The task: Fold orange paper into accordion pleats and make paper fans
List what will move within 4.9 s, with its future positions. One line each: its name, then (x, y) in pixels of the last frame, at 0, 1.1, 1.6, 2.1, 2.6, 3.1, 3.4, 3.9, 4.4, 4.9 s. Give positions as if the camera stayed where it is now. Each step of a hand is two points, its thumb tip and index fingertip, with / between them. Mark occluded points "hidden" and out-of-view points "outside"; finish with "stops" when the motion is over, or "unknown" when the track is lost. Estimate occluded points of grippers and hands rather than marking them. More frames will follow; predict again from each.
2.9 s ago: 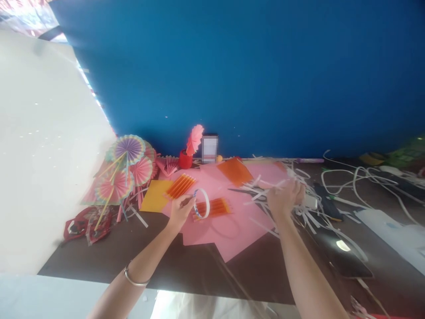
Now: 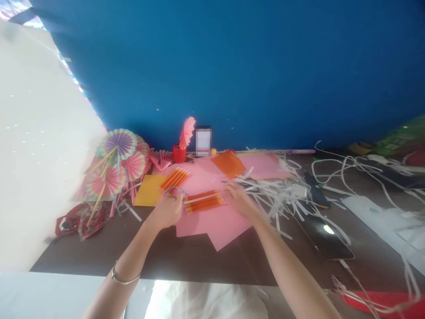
white tape roll: (175, 196) (187, 190) (190, 190) (190, 191) (189, 191) (185, 192) (156, 180) stops
pleated orange paper: (205, 201) (205, 201) (205, 201) (205, 201) (205, 201) (205, 201) (205, 201) (208, 199) (209, 189) (214, 191)
strip of white tape: (203, 198) (202, 194) (204, 195) (205, 195) (206, 193) (217, 192) (231, 185) (246, 173) (235, 169) (237, 170)
left hand: (179, 202)/(181, 199) (192, 201)/(194, 202) (194, 205)/(197, 206) (194, 206)/(197, 206) (194, 206)/(196, 208) (185, 199)/(187, 204) (160, 186)/(158, 177) (200, 207)/(201, 194) (203, 191)/(199, 189) (210, 201)/(206, 199)
right hand: (225, 189)/(223, 196) (207, 203)/(197, 199) (209, 202)/(201, 203) (208, 204)/(201, 204) (205, 206)/(200, 207) (208, 208)/(201, 207) (224, 190)/(221, 189) (238, 179)/(238, 178) (234, 179)/(242, 163) (221, 187)/(249, 168)

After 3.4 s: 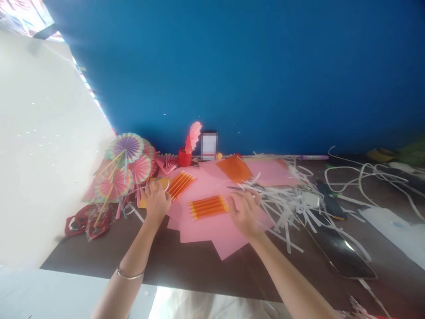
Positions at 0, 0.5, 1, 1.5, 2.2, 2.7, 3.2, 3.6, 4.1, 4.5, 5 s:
pleated orange paper: (209, 206) (212, 206) (213, 197) (219, 201) (218, 213) (213, 215) (214, 218) (216, 222) (199, 196) stops
strip of white tape: (238, 192) (253, 180) (242, 175) (244, 177) (237, 180) (232, 183) (234, 184) (232, 186) (219, 191) stops
left hand: (165, 189)/(163, 181) (205, 213)/(206, 199) (208, 197)/(204, 194) (216, 207)/(211, 205) (215, 209)/(219, 209) (216, 209)/(216, 212) (218, 214)/(216, 205) (220, 217)/(222, 211) (199, 195)/(194, 185) (201, 196)/(191, 183) (193, 192)/(192, 188)
right hand: (230, 197)/(227, 196) (245, 186)/(245, 185) (241, 186)/(249, 169) (227, 194)/(256, 175) (227, 193)/(247, 174) (222, 197)/(237, 175) (226, 193)/(236, 177) (224, 193)/(234, 178) (208, 207)/(216, 186) stops

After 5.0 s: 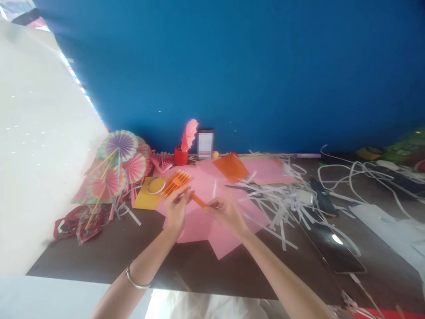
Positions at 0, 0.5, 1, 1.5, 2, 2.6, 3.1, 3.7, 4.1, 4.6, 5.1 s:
pleated orange paper: (194, 196) (193, 196) (193, 203) (203, 215) (206, 221) (207, 227) (207, 228) (206, 229) (206, 230) (207, 225) (204, 220)
strip of white tape: (215, 189) (213, 190) (229, 191) (223, 207) (222, 219) (215, 217) (219, 221) (219, 221) (220, 221) (211, 215) (208, 201)
left hand: (190, 191)/(188, 187) (186, 189)/(178, 197) (192, 191)/(187, 185) (205, 204)/(203, 193) (208, 211)/(210, 195) (209, 214)/(214, 199) (210, 216)/(214, 199) (210, 216)/(213, 200) (210, 217)/(215, 203) (208, 210)/(210, 196) (204, 205)/(206, 191)
right hand: (206, 205)/(214, 182) (205, 208)/(213, 183) (225, 193)/(227, 186) (222, 196)/(223, 198) (218, 199)/(222, 206) (215, 200)/(215, 205) (215, 200)/(216, 205) (214, 199)/(216, 205) (214, 200)/(218, 202) (214, 200)/(218, 201) (209, 207)/(212, 212)

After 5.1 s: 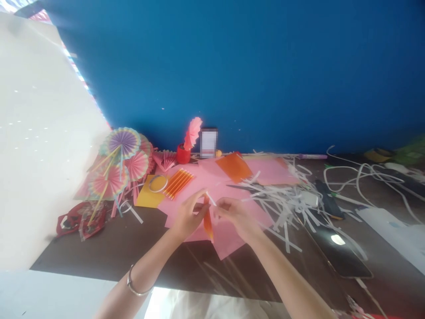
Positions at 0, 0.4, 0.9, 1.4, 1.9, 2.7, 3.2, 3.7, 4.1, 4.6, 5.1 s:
pleated orange paper: (207, 220) (211, 221) (213, 221) (211, 219) (211, 218) (208, 213) (208, 207) (207, 202) (206, 202) (206, 201) (202, 197)
strip of white tape: (212, 201) (218, 217) (219, 217) (215, 219) (215, 221) (211, 212) (210, 207) (207, 202) (206, 202) (204, 199) (201, 196)
left hand: (207, 205)/(209, 191) (211, 207)/(209, 191) (212, 209)/(210, 192) (206, 196)/(200, 191) (206, 196)/(204, 193) (200, 192)/(192, 183) (203, 195)/(199, 187) (199, 193)/(204, 194) (197, 191)/(201, 191) (209, 199)/(210, 196) (199, 192)/(203, 192)

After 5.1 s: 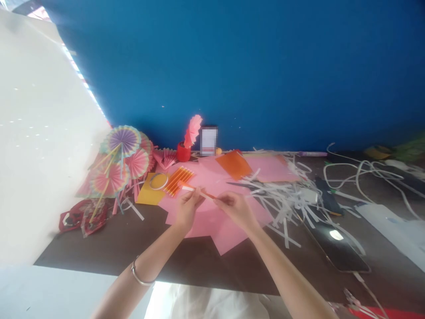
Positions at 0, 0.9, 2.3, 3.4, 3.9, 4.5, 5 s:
pleated orange paper: (203, 194) (201, 194) (205, 191) (203, 187) (195, 186) (194, 185) (198, 186)
strip of white tape: (201, 193) (201, 194) (205, 190) (203, 187) (195, 185) (194, 184) (198, 185)
left hand: (199, 189)/(203, 189) (197, 187)/(201, 188) (213, 203)/(206, 206) (213, 202)/(208, 188) (202, 194)/(204, 192) (205, 195)/(201, 187) (208, 197)/(207, 189)
right hand: (212, 199)/(216, 202) (213, 197)/(220, 203) (215, 196)/(222, 204) (210, 198)/(215, 203) (207, 202)/(213, 204) (210, 200)/(207, 201) (211, 203)/(207, 205)

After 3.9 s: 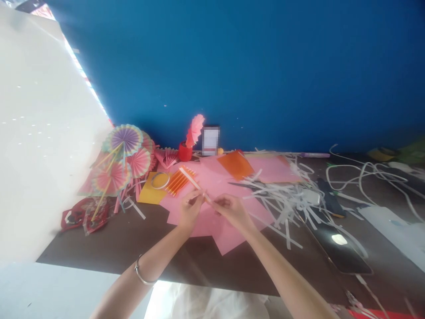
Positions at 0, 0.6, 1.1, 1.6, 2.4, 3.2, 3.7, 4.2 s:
pleated orange paper: (197, 186) (196, 185) (200, 186) (205, 188) (200, 186) (198, 179) (186, 200) (185, 200)
left hand: (204, 194)/(206, 192) (207, 195)/(203, 187) (210, 197)/(208, 189) (211, 199)/(212, 190) (211, 199)/(207, 190) (204, 197)/(200, 195) (207, 201)/(210, 200) (208, 202)/(214, 199)
right hand: (209, 202)/(215, 205) (212, 200)/(209, 201) (213, 203)/(209, 205) (217, 197)/(213, 203) (215, 202)/(212, 201) (215, 197)/(216, 196) (215, 200)/(211, 201) (216, 202)/(210, 202)

